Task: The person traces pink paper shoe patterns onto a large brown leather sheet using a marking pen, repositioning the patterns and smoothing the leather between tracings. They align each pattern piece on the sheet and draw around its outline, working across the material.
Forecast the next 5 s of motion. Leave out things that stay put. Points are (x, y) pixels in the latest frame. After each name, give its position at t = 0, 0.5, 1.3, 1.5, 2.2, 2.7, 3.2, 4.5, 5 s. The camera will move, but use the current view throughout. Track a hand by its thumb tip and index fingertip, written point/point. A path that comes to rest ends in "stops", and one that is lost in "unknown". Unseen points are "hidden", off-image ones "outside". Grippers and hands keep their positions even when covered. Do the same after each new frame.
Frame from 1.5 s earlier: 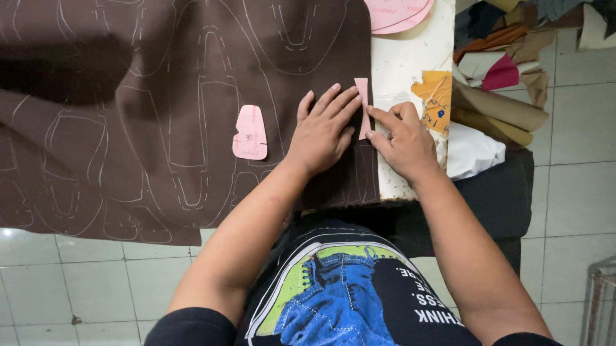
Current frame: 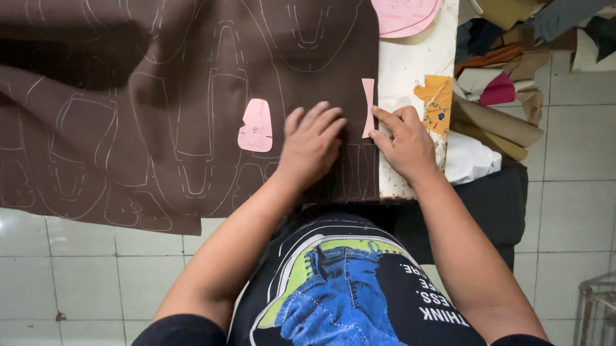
thin marking pen: hidden hidden (383, 96) (383, 96) (402, 103) (383, 74) (388, 78) (378, 143) (384, 134)
left hand: (338, 141)/(344, 111) (368, 129)/(375, 92) (369, 133)/(373, 93) (369, 133)/(372, 94) (368, 131)/(373, 93) (369, 130)/(372, 94) (369, 129)/(373, 95) (370, 131)/(372, 108) (369, 136)/(369, 108)
right hand: (367, 132)/(370, 105) (371, 128)/(369, 104) (364, 94)/(362, 67) (363, 96)/(362, 69) (394, 104)/(389, 99) (380, 58)/(374, 58) (381, 67)/(382, 65) (373, 145)/(373, 141) (378, 135)/(378, 132)

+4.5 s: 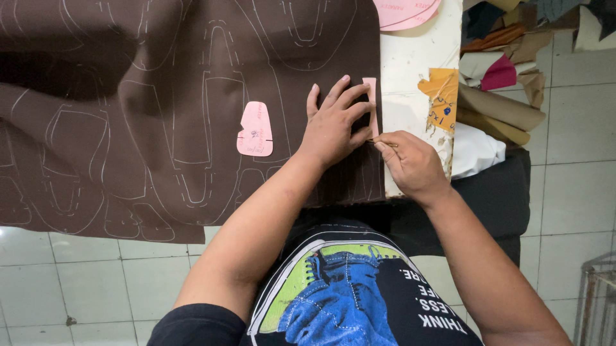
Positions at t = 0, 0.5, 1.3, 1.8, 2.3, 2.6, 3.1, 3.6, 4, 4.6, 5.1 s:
narrow pink paper pattern: (372, 108) (372, 108) (371, 107) (371, 107) (370, 107) (363, 109) (355, 108) stops
thin marking pen: (383, 142) (389, 132) (383, 94) (389, 85) (390, 107) (391, 118) (385, 124) (386, 125) (385, 126) (384, 126) (374, 101)
left hand: (374, 130)/(375, 105) (373, 134)/(372, 105) (370, 139)/(370, 80) (371, 140)/(374, 104) (363, 139)/(368, 99) (360, 140)/(361, 96) (353, 142)/(353, 96) (350, 138)/(356, 106) stops
right hand: (379, 145)/(378, 140) (383, 134)/(382, 131) (379, 92)/(377, 89) (374, 79)/(376, 78) (387, 97)/(380, 99) (376, 116)/(368, 109) (369, 128)/(359, 115) (371, 129)/(358, 115) (371, 131)/(358, 117) (371, 132)/(359, 118) (388, 71)/(378, 72)

